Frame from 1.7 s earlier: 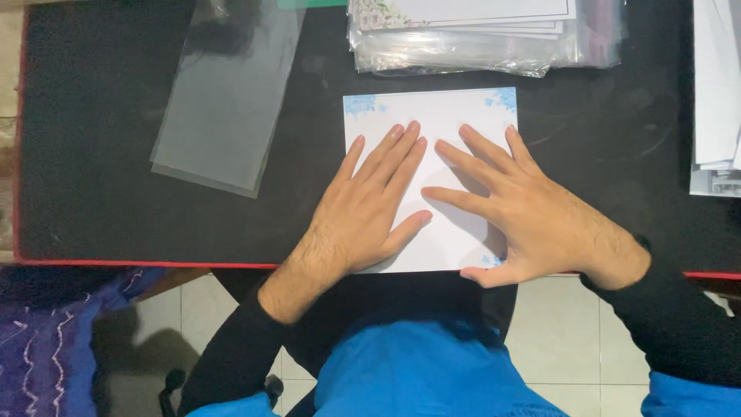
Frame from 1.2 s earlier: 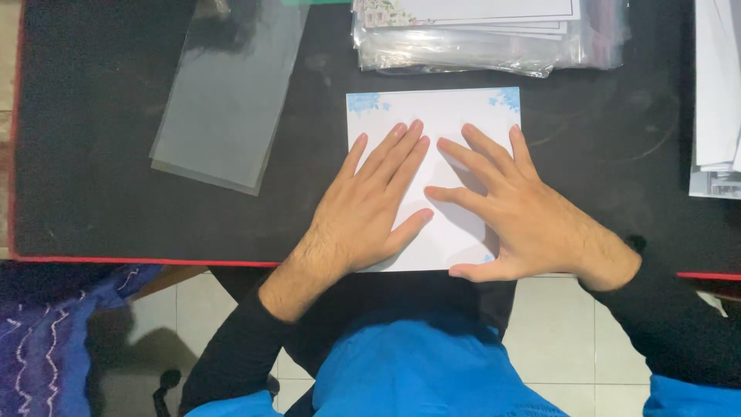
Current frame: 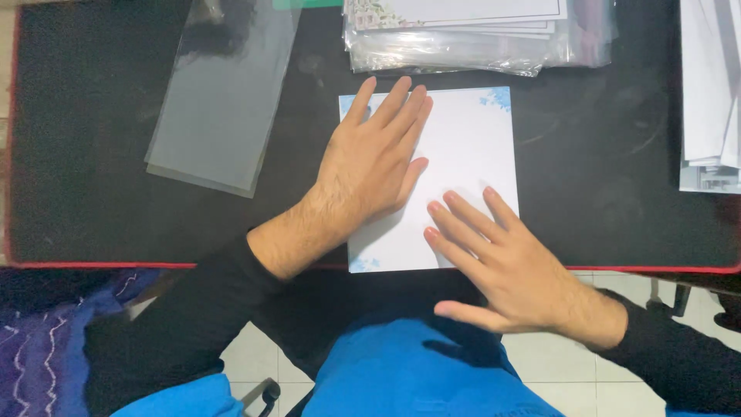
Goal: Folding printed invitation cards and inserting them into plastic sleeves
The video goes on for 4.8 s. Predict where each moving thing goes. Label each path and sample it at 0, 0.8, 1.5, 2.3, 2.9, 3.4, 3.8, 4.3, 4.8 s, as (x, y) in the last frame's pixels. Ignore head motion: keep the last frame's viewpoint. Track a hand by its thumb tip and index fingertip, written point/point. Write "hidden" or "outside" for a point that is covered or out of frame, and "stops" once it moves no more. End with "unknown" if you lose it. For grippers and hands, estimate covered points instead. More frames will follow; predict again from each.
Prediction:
white card with blue floral corners: (430, 178) (422, 193) (423, 193) (418, 185) (420, 184) (436, 184) stops
floral invitation card: (454, 9) (454, 9) (454, 9) (454, 9) (454, 9) (454, 9) outside (434, 50) (354, 134)
clear plastic sleeve: (470, 14) (470, 14) (470, 14) (470, 14) (470, 14) (470, 14) outside (463, 54) (372, 136)
left hand: (427, 161)/(426, 99) (407, 206)/(426, 162) (381, 279)/(419, 211) (379, 277)/(418, 212) (382, 278)/(418, 209) (393, 288)/(417, 211) (420, 55)/outside (374, 83)/(387, 70) (327, 161)/(333, 164)
right hand: (433, 313)/(421, 230) (436, 288)/(439, 189) (455, 169)/(452, 100) (429, 199)/(419, 127) (427, 198)/(418, 126) (426, 220)/(404, 145) (425, 220)/(409, 155) (467, 163)/(454, 124) (483, 125)/(475, 89)

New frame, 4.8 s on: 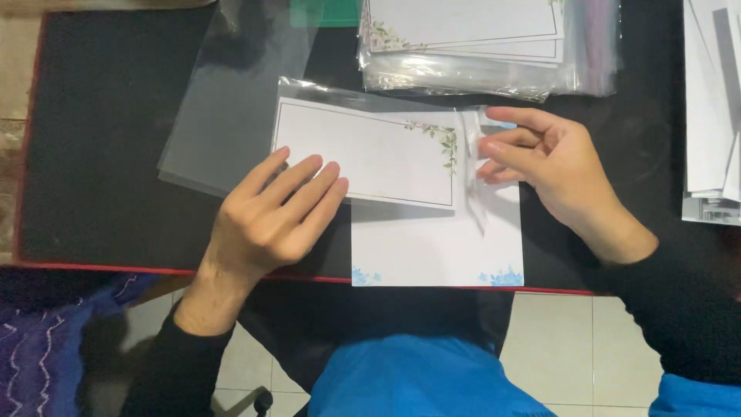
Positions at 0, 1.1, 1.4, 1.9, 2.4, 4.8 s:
floral invitation card: (365, 154) (386, 177) (388, 174) (382, 176) (376, 180) (477, 188)
clear plastic sleeve: (382, 156) (418, 169) (417, 169) (412, 170) (407, 171) (252, 109)
left hand: (338, 179)/(343, 182) (437, 149)/(444, 96) (426, 121)/(444, 97) (426, 130)/(440, 103) (425, 137)/(437, 106) (285, 89)/(277, 49)
right hand: (490, 150)/(483, 114) (515, 142)/(514, 133) (515, 129)/(555, 115) (532, 144)/(540, 111) (520, 157)/(513, 145) (540, 121)/(544, 112)

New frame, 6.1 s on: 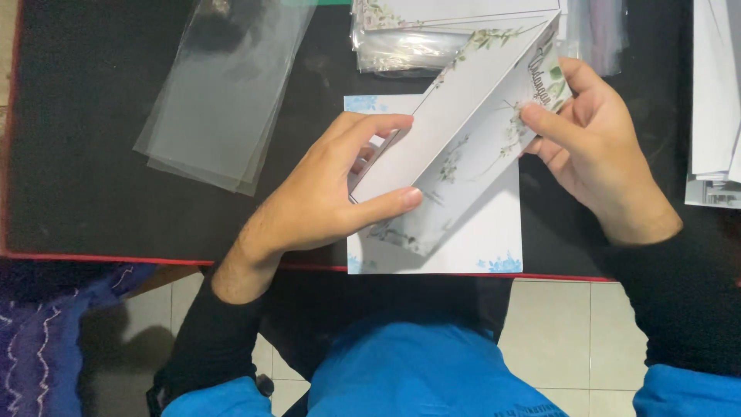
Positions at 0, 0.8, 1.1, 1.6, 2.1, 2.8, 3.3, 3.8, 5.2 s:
floral invitation card: (461, 130) (410, 159) (443, 169) (434, 180) (434, 182) (435, 179) (431, 184) (441, 180) (439, 204)
floral invitation card: (457, 10) (457, 10) (457, 10) (457, 10) (457, 10) (457, 10) (457, 10) (457, 10) (466, 45)
clear plastic sleeve: (475, 14) (475, 14) (475, 14) (475, 14) (475, 14) (475, 14) (475, 14) (475, 14) (489, 54)
left hand: (411, 198)/(409, 123) (490, 248)/(500, 238) (482, 309)/(507, 215) (437, 277)/(453, 220) (431, 279)/(448, 222) (448, 252)/(452, 182) (445, 241)/(434, 153) (441, 181)/(433, 111) (405, 49)/(441, 46)
right hand: (530, 111)/(534, 68) (635, 116)/(489, 79) (510, 140)/(502, 109) (498, 154)/(510, 80) (470, 206)/(461, 131) (467, 203)/(462, 132) (448, 272)/(437, 195) (441, 314)/(440, 245) (423, 299)/(450, 219)

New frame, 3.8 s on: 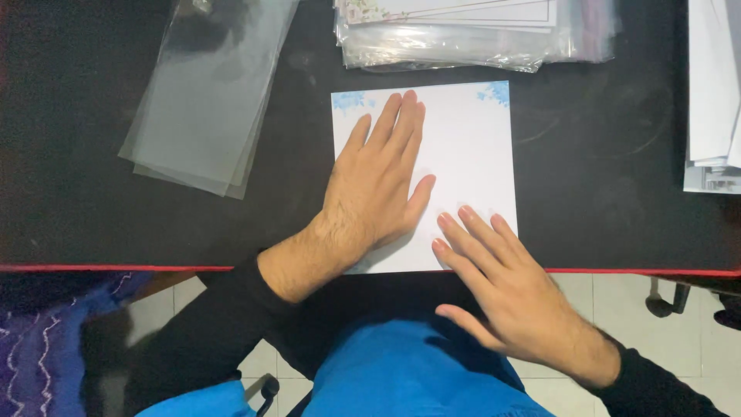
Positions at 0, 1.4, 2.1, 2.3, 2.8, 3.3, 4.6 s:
floral invitation card: (426, 177) (419, 200) stops
floral invitation card: (447, 6) (449, 37) (396, 137) (399, 120) (367, 157) (369, 154) (375, 155)
clear plastic sleeve: (463, 9) (472, 46) (418, 138) (418, 119) (399, 150) (402, 145) (404, 146)
left hand: (432, 177)/(420, 105) (387, 43)/(423, 39) (391, 246)/(388, 182) (440, 150)/(433, 33) (418, 118)/(429, 91) (416, 116)/(425, 88) (421, 116)/(437, 84)
right hand: (436, 312)/(431, 242) (416, 297)/(441, 216) (511, 128)/(505, 80) (511, 113)/(490, 48) (501, 76)/(496, 70) (512, 80)/(525, 51) (503, 104)/(519, 74)

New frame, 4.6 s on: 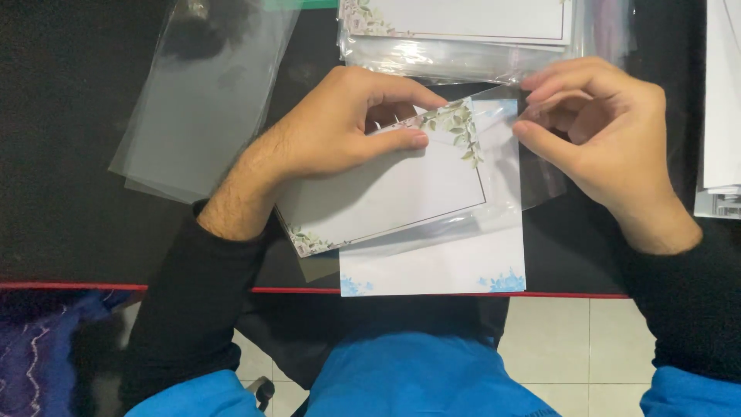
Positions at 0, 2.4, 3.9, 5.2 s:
floral invitation card: (380, 178) (483, 154) (448, 240) (469, 246)
clear plastic sleeve: (412, 176) (242, 93) (197, 107) (197, 107)
left hand: (429, 142)/(447, 107) (249, 53)/(234, 42) (444, 202)/(473, 131) (461, 197)/(474, 109)
right hand: (514, 128)/(532, 97) (553, 112)/(551, 78) (461, 186)/(428, 122) (450, 234)/(457, 83)

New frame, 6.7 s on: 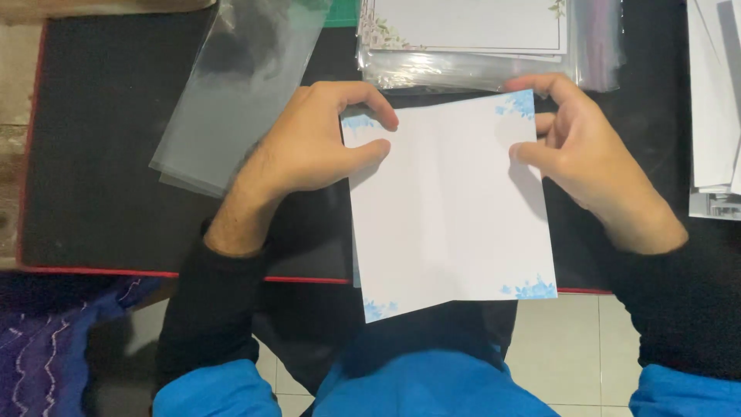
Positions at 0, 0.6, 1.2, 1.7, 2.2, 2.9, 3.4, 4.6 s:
floral invitation card: (448, 203) (440, 201) (438, 197) stops
left hand: (379, 144)/(390, 131) (420, 209)/(439, 134) (422, 305)/(465, 175) (422, 303)/(467, 172) (422, 301)/(466, 174) (418, 301)/(466, 175) (417, 301)/(466, 175) (450, 263)/(430, 136)
right hand: (511, 151)/(506, 91) (508, 157)/(496, 107) (503, 140)/(506, 98) (469, 166)/(461, 114) (476, 147)/(468, 106) (518, 116)/(512, 100) (517, 105)/(513, 108) (446, 266)/(441, 163)

